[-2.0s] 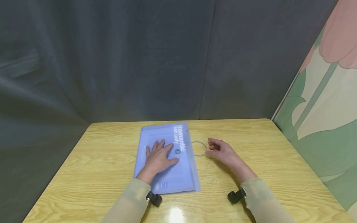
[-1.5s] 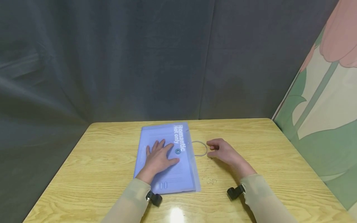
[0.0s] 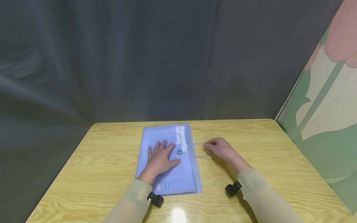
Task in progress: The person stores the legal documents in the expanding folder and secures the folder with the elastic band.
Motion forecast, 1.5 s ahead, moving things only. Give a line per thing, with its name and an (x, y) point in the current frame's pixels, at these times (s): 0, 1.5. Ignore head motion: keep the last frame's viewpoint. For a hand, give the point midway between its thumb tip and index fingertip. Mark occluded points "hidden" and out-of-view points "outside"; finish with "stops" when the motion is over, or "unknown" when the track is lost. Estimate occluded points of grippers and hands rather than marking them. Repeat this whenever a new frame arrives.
right hand: (208, 147) (193, 143)

